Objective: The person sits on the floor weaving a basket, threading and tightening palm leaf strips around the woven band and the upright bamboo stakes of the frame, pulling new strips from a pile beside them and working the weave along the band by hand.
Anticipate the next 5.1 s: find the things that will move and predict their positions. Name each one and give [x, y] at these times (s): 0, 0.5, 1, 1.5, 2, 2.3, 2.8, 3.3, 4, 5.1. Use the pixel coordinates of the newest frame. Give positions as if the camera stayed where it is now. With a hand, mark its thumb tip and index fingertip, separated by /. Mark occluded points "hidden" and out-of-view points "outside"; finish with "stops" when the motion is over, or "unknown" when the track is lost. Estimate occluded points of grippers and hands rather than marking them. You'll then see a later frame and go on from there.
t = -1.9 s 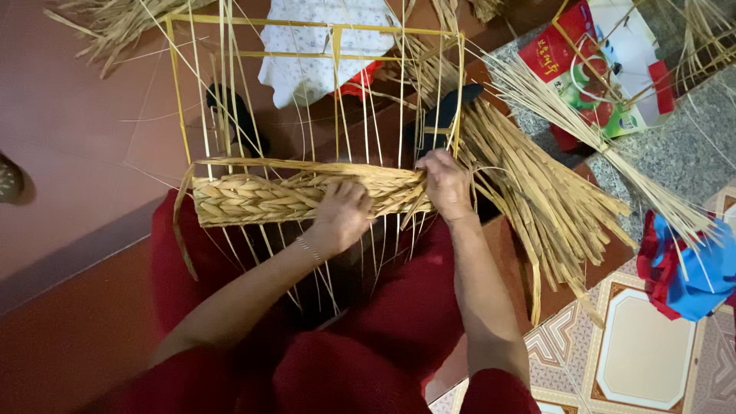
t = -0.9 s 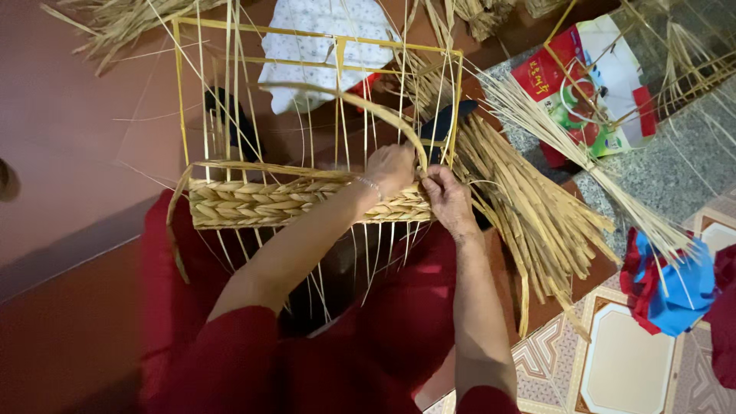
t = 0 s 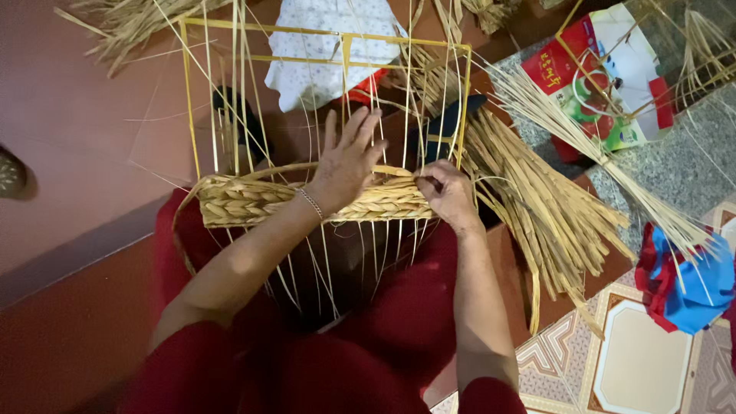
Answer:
partly woven basket with yellow frame: [327, 147] [324, 150] [327, 148] [327, 148] [328, 148] [327, 148] [302, 135] [304, 127] [320, 141] [330, 150]
long dried palm leaf strip: [293, 168] [290, 202] [292, 187] [315, 151] [301, 160] [302, 128] [299, 125] hidden hidden [313, 134]
long dried palm leaf strip: [265, 184] [268, 188] [269, 185] [303, 122] [308, 134] [305, 125] hidden hidden [310, 233] [268, 195]
left hand: [383, 178]/[383, 145] [334, 191]/[344, 186] [354, 193]/[356, 189] [393, 205]/[408, 196] [429, 148]/[424, 142] [379, 168]/[393, 184] [340, 160]/[327, 105] [334, 180]/[341, 155] [303, 180]/[302, 180] [377, 192]/[379, 186]
right hand: [420, 182]/[417, 177] [423, 166]/[425, 165] [417, 175]/[408, 169] [415, 180]/[409, 175] [420, 177]/[414, 176] [411, 173]/[407, 168] [379, 183]/[375, 174] [370, 178]/[374, 177] [399, 167]/[409, 159] [402, 177]/[400, 176]

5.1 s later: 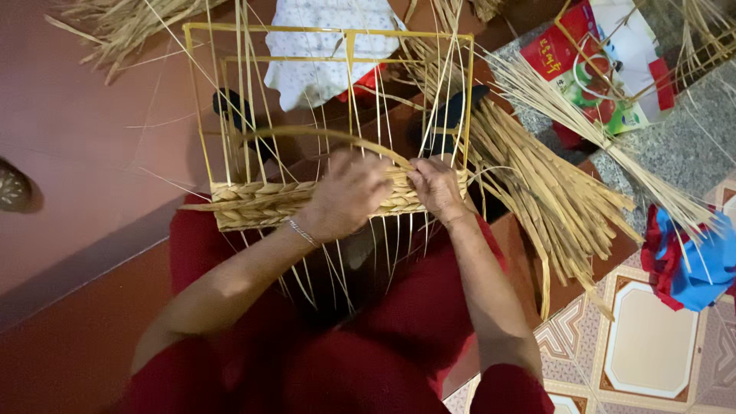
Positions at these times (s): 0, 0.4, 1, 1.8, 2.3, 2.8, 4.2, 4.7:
long dried palm leaf strip: [316, 132] [379, 110] [325, 151] [347, 219] hidden hidden [257, 139] [316, 211]
long dried palm leaf strip: [276, 195] [305, 159] [265, 133] [283, 224] [276, 241] [278, 214] [317, 228] [276, 220]
left hand: [385, 187]/[387, 181] [398, 154]/[391, 154] [381, 187]/[389, 193] [352, 193]/[355, 181] [385, 219]/[375, 187] [358, 185]/[361, 174] [364, 179]/[358, 130] [344, 188]/[347, 178]
right hand: [407, 171]/[405, 169] [414, 169]/[413, 168] [399, 170]/[396, 169] [399, 161]/[405, 166] [397, 157]/[396, 153] [395, 184]/[389, 170] [391, 177]/[386, 171] [389, 155]/[393, 159]

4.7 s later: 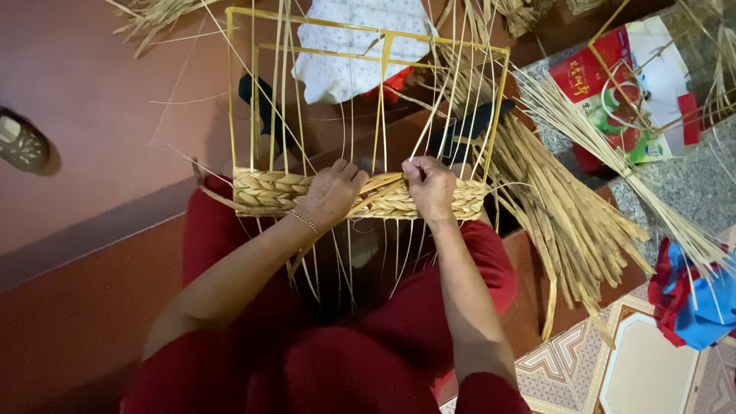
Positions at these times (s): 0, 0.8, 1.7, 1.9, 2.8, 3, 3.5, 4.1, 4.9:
partly woven basket with yellow frame: [363, 141] [365, 143] [365, 140] [364, 139] [368, 141] [368, 140] [367, 139] [368, 144] [324, 130]
long dried palm leaf strip: [328, 207] [319, 151] [184, 174] [360, 183] [331, 183] [301, 189] [303, 94] [390, 115] [297, 203]
long dried palm leaf strip: [287, 212] [285, 209] [285, 219] [288, 222] [287, 220] [296, 204] [323, 190] [353, 176] [347, 82]
left hand: [357, 187]/[361, 178] [351, 161]/[361, 155] [389, 187]/[391, 170] [379, 183]/[383, 155] [351, 217]/[344, 193] [329, 187]/[336, 185] [380, 168]/[397, 162] [374, 151]/[377, 135] [319, 160]/[315, 165]
right hand: [406, 160]/[410, 164] [399, 177]/[394, 170] [396, 170]/[392, 161] [397, 172]/[389, 173] [389, 163]/[379, 160] [392, 183]/[381, 172] [396, 159]/[404, 146] [384, 171]/[373, 163] [337, 164]/[346, 155]

